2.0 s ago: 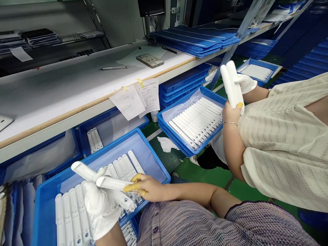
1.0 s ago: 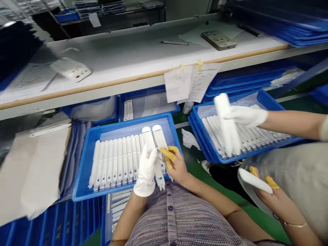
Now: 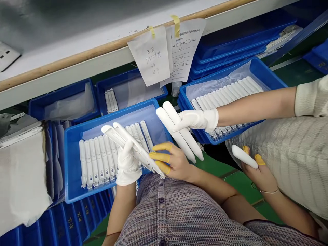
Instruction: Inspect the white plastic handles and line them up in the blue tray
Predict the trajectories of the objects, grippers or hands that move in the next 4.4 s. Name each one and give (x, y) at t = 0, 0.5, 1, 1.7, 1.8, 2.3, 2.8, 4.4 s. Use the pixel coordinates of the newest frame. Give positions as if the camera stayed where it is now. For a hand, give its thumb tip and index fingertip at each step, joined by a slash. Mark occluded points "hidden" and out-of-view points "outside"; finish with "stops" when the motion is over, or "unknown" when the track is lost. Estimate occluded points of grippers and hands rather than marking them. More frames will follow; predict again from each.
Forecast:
white plastic handle: (128, 149) (132, 148) (141, 145) (126, 144) (112, 150) (103, 162) (109, 159) (137, 169)
white plastic handle: (138, 150) (142, 150) (154, 155) (147, 158) (139, 164) (129, 173) (135, 174) (119, 164)
pair of white plastic handles: (180, 133) (180, 130) (183, 136) (167, 135) (163, 134) (155, 135) (157, 138) (168, 133)
left hand: (133, 139)/(135, 141) (137, 140)/(138, 141) (153, 141)/(156, 142) (143, 146)/(149, 148) (131, 153)/(140, 153) (118, 164)/(130, 162) (124, 162)/(137, 162) (122, 137)/(127, 132)
right hand: (157, 161)/(149, 158) (184, 156)/(180, 153) (200, 141)/(202, 140) (167, 157)/(165, 155) (162, 160)/(160, 158) (152, 164)/(152, 161) (154, 166)/(153, 163) (162, 160)/(166, 161)

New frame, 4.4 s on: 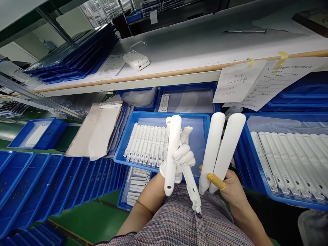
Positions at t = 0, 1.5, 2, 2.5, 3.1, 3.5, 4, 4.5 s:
white plastic handle: (185, 167) hidden (206, 167) (194, 159) (183, 152) (185, 150) (174, 151) (173, 152)
white plastic handle: (173, 154) hidden (194, 161) (197, 157) (199, 153) (199, 156) (191, 158) (194, 154)
pair of white plastic handles: (220, 153) (291, 171) (321, 169) hidden hidden hidden hidden hidden
right hand: (206, 175)/(206, 178) (268, 178)/(258, 172) (291, 177)/(286, 172) (264, 172)/(261, 163) (192, 166)/(194, 163) (185, 173)/(187, 169) (195, 169)/(194, 165) (195, 165)/(193, 154)

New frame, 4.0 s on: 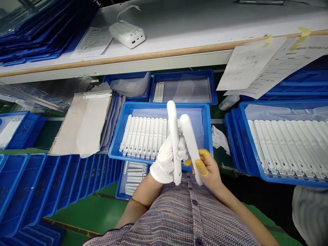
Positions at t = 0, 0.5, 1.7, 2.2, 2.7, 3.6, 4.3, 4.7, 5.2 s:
white plastic handle: (175, 142) (174, 144) (178, 143) (183, 144) (182, 143) (185, 145) (182, 129) (175, 132) (173, 133)
white plastic handle: (191, 148) (196, 144) (195, 142) (195, 144) (194, 145) (196, 145) (194, 153) (190, 152) (191, 153)
left hand: (179, 134)/(184, 141) (167, 138)/(183, 140) (173, 128)/(185, 133) (180, 130)/(186, 136) (183, 133)/(185, 126) (182, 132)/(190, 140) (201, 133)/(194, 126) (188, 124)/(188, 131) (184, 122)/(183, 129)
right hand: (196, 159)/(193, 154) (198, 156)/(195, 144) (201, 143)/(192, 137) (197, 152)/(194, 137) (195, 150)/(191, 139) (199, 159)/(197, 144) (198, 165)/(194, 155) (197, 168)/(191, 158) (199, 166)/(191, 158)

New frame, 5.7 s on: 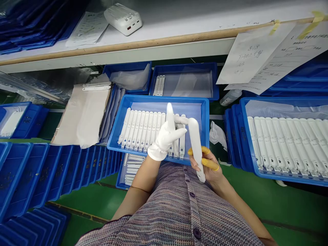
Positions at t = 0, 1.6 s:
white plastic handle: (170, 125) (189, 138)
white plastic handle: (196, 149) (215, 148)
left hand: (186, 128)/(187, 123) (200, 116)/(200, 113)
right hand: (201, 159)/(195, 150) (217, 158)/(215, 147)

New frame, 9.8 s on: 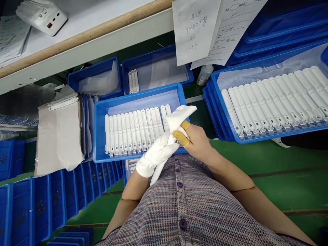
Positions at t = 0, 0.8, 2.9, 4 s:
white wiping cloth: (179, 120) (179, 128) (213, 117) (195, 118)
right hand: (176, 130)/(177, 136) (177, 130)/(178, 133) (218, 112)/(210, 112) (178, 147)/(172, 144)

